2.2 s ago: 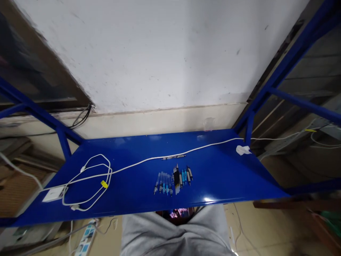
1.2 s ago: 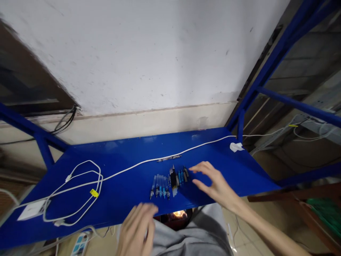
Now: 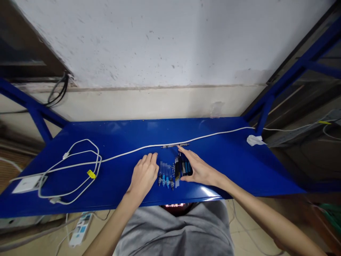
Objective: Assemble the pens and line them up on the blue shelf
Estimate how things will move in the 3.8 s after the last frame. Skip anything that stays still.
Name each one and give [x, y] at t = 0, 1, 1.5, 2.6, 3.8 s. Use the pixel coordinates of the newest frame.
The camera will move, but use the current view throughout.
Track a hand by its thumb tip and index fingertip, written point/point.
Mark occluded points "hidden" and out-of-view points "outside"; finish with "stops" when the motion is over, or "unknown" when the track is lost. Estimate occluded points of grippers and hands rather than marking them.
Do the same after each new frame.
clear pen barrel with grey clicker: [157, 171] [172, 144] [171, 143] [171, 137] [159, 139]
black ink refill: [178, 158] [181, 131] [180, 134] [180, 131] [172, 136]
left hand: [154, 162]/[157, 156] [175, 141]/[179, 137] [176, 140]/[179, 136] [174, 138]/[176, 135] [169, 137]/[172, 139]
right hand: [180, 181]/[178, 146] [175, 141]/[181, 124] [176, 141]/[181, 126] [189, 132]/[183, 128] [171, 169]/[170, 165]

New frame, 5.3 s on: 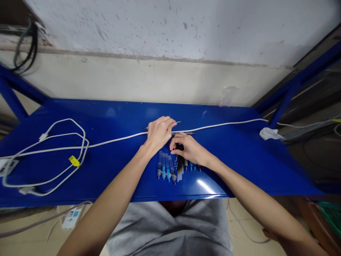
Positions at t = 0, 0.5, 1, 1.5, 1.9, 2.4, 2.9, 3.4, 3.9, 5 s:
clear pen barrel with grey clicker: [161, 126] [163, 126] [166, 127] [165, 127] [169, 130] [167, 130] [166, 130] [168, 130] [169, 128] [176, 131]
grey pen grip section: [202, 158] [202, 158] [202, 158] [202, 158] [202, 158] [202, 158] [202, 158] [197, 121] [194, 123] [190, 129]
black ink refill: [176, 122] [179, 123] hidden hidden hidden hidden hidden [184, 127] [185, 125] hidden
left hand: [173, 123]/[175, 126] [176, 124]/[178, 127] [178, 126]/[180, 129] [178, 127]/[180, 128] [185, 132]/[186, 131] [181, 129]/[183, 130] [182, 130]/[183, 131] [182, 127]/[183, 127] [183, 127]/[183, 127] [176, 133]/[198, 117]
right hand: [170, 153]/[172, 152] [187, 123]/[188, 120] [185, 126]/[182, 127] [184, 126]/[185, 127] [183, 128]/[190, 130] [195, 140]/[193, 131] [204, 166]/[200, 137] [204, 109]/[195, 119] [200, 116]/[194, 120] [191, 125]/[188, 126]

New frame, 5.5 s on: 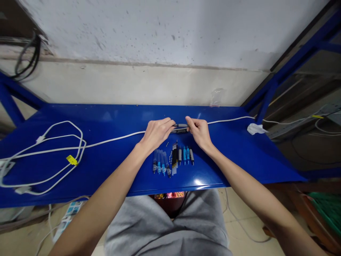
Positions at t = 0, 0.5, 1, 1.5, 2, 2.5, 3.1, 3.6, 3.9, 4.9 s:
clear pen barrel with grey clicker: [155, 161] [155, 161] [155, 161] [155, 161] [155, 161] [155, 161] [155, 161] [155, 161] [151, 158] [160, 124]
left hand: [175, 126]/[174, 126] [177, 127]/[176, 127] [178, 128]/[176, 127] [175, 128]/[177, 127] [176, 126]/[176, 126] [179, 131]/[179, 131] [175, 134]/[174, 134] [153, 143]/[155, 142] [151, 145]/[155, 144] [167, 120]/[172, 118]
right hand: [186, 117]/[189, 131] [179, 124]/[182, 127] [181, 122]/[185, 132] [181, 121]/[184, 133] [180, 124]/[181, 129] [183, 129]/[189, 137] [177, 135]/[179, 136] [176, 137]/[174, 134] [175, 139]/[173, 143] [181, 137]/[177, 144]

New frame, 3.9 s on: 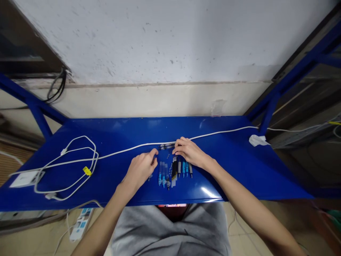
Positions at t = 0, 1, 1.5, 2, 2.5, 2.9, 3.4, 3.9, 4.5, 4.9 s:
clear pen barrel with grey clicker: [152, 171] [160, 141] [163, 143] [164, 144] [164, 145] [166, 143] [165, 142] [166, 143] [162, 145] [152, 142]
black ink refill: hidden hidden hidden [178, 156] [186, 140] [183, 136] [183, 135] [181, 137] [175, 143] [166, 137]
left hand: [154, 158]/[157, 156] [166, 136]/[172, 134] [169, 140]/[174, 139] [168, 140]/[174, 140] [172, 143]/[175, 142] [173, 143]/[174, 141] [172, 141]/[173, 141] [173, 142]/[172, 143] [172, 142]/[173, 144] [162, 137]/[163, 141]
right hand: [175, 153]/[173, 155] [181, 150]/[177, 157] [179, 151]/[176, 155] [180, 150]/[179, 155] [191, 137]/[187, 139] [194, 134]/[190, 135] [194, 132]/[191, 134] [191, 132]/[190, 136] [176, 140]/[179, 148] [167, 156]/[166, 158]

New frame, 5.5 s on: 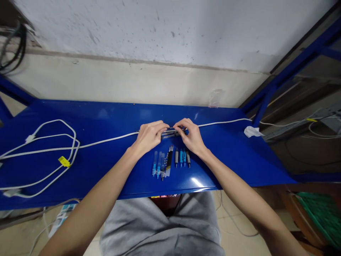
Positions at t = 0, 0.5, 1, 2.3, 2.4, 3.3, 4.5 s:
clear pen barrel with grey clicker: [158, 130] [159, 130] [158, 131] [161, 134] [161, 134] [159, 130] [165, 128]
grey pen grip section: [188, 158] [188, 158] [188, 158] [188, 158] [188, 158] [176, 125] [175, 126]
left hand: [164, 127]/[170, 129] [165, 128]/[170, 129] [168, 130]/[172, 132] [171, 131]/[172, 132] [171, 131]/[172, 132] [168, 127]/[170, 128] [167, 129]/[174, 122]
right hand: [177, 127]/[175, 129] [176, 127]/[174, 129] [173, 129]/[173, 130] [189, 168]/[185, 137] [189, 171]/[186, 139] [177, 120]/[178, 122] [171, 127]/[173, 125]

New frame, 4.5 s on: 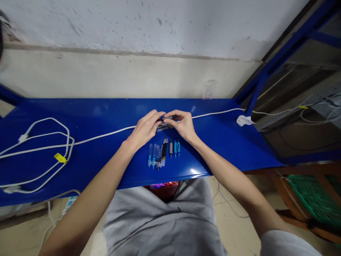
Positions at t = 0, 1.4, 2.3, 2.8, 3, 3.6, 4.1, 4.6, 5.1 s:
clear pen barrel with grey clicker: [158, 121] [153, 120] [160, 126] [161, 132] [162, 130] [162, 133] [162, 133] [159, 133] [159, 133]
grey pen grip section: [167, 118] [165, 119] [174, 124] [177, 129] [175, 128] [174, 131] [174, 131] stops
left hand: [160, 122]/[166, 114] [156, 119]/[158, 120] [163, 125]/[165, 124] [166, 133]/[167, 133] [164, 132]/[166, 131] [158, 137]/[161, 135] [158, 136]/[163, 134] [149, 143]/[151, 141] [151, 147]/[153, 142]
right hand: [163, 119]/[165, 117] [163, 117]/[165, 125] [178, 118]/[180, 128] [179, 122]/[185, 135] [178, 124]/[179, 132] [175, 131]/[176, 131] [176, 132]/[177, 130] [180, 142]/[179, 132] [164, 170]/[163, 133]

